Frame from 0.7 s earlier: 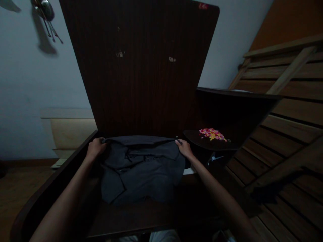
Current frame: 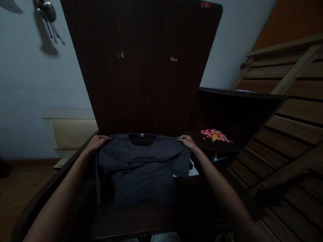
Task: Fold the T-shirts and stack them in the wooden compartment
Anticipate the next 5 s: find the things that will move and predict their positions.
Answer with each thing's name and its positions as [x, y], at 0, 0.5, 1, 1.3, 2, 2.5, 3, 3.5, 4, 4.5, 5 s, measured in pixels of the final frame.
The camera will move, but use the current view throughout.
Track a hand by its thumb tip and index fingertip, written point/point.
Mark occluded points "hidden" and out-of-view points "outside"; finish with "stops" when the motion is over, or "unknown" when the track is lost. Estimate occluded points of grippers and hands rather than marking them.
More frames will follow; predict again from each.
right hand: [178, 140]/[178, 141] [179, 141]/[177, 141] [175, 146]/[175, 145] [177, 142]/[177, 140] [159, 146]/[159, 142] [160, 149]/[159, 144] [166, 151]/[164, 152] [162, 176]/[162, 172] [170, 170]/[169, 173] [168, 181]/[165, 177] [167, 169]/[164, 171]

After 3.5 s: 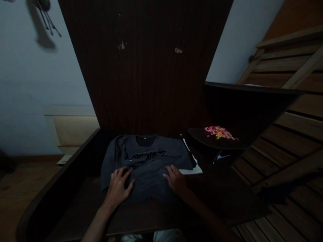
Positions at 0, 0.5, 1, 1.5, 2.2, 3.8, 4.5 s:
dark gray T-shirt with black lettering: [146, 167] [147, 167] [148, 170] [148, 169] [148, 172] [147, 177] [147, 180]
left hand: [133, 179]/[133, 171] [133, 177]/[133, 177] [138, 184]/[141, 179] [134, 177]/[136, 175] [126, 171]/[121, 170] [118, 165]/[119, 168] [116, 181]/[114, 178]
right hand: [165, 174]/[165, 170] [173, 168]/[173, 171] [171, 179]/[168, 175] [170, 166]/[167, 169] [176, 174]/[179, 177] [182, 170]/[180, 164] [182, 168]/[179, 170]

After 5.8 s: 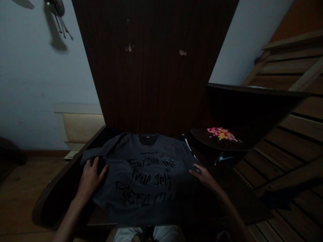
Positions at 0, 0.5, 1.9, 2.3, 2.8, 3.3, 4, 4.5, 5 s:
left hand: [106, 165]/[101, 157] [96, 150]/[94, 142] [121, 137]/[123, 136] [115, 130]/[113, 130] [109, 165]/[105, 173] [105, 164]/[104, 163] [104, 161]/[101, 162] [102, 164]/[102, 162] [107, 160]/[104, 156]
right hand: [189, 170]/[188, 166] [191, 169]/[192, 172] [188, 174]/[190, 175] [191, 176]/[189, 180] [192, 179]/[190, 179] [192, 167]/[187, 165] [189, 171]/[194, 177] [188, 170]/[198, 180] [140, 150]/[141, 151]

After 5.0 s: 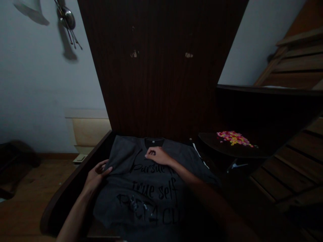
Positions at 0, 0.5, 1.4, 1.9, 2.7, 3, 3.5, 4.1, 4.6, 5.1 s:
left hand: [113, 166]/[110, 161] [113, 168]/[112, 169] [113, 159]/[111, 161] [121, 173]/[132, 168] [115, 150]/[113, 151] [118, 149]/[114, 151] [119, 146]/[118, 139] [131, 148]/[127, 141] [132, 148]/[128, 141] [171, 160]/[170, 152]
right hand: [146, 156]/[147, 157] [120, 141]/[121, 141] [125, 139]/[126, 134] [135, 147]/[135, 146] [131, 149]/[131, 142] [120, 177]/[124, 157] [169, 162]/[168, 161] [207, 172]/[209, 175] [204, 170]/[195, 164] [196, 178]/[190, 175]

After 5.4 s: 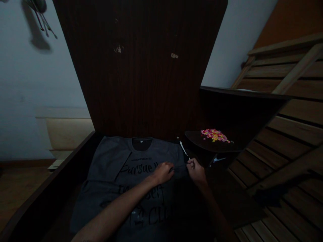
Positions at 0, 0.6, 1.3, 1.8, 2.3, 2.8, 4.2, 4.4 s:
left hand: [174, 172]/[175, 171] [172, 173]/[173, 170] [172, 169]/[171, 171] [165, 164]/[163, 159] [161, 164]/[160, 152] [150, 153]/[151, 147] [90, 184]/[86, 192] [87, 190]/[82, 200]
right hand: [187, 164]/[187, 165] [183, 160]/[180, 151] [173, 146]/[168, 139] [172, 155]/[171, 150] [174, 147]/[173, 146] [174, 146]/[176, 145] [182, 165]/[183, 161] [185, 178]/[190, 183]

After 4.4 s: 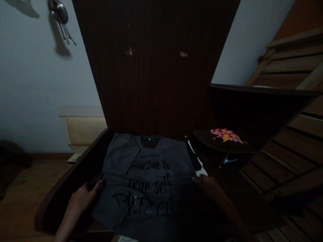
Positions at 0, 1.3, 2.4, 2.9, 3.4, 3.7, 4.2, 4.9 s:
left hand: [102, 180]/[97, 188] [104, 180]/[101, 162] [111, 181]/[99, 163] [105, 173]/[110, 175] [98, 186]/[96, 185] [105, 167]/[102, 161] [117, 141]/[113, 138] [124, 134]/[122, 139]
right hand: [193, 176]/[198, 182] [196, 181]/[193, 165] [198, 176]/[195, 162] [198, 176]/[197, 162] [201, 181]/[195, 174] [197, 165]/[202, 173] [185, 152]/[186, 150] [179, 139]/[179, 140]

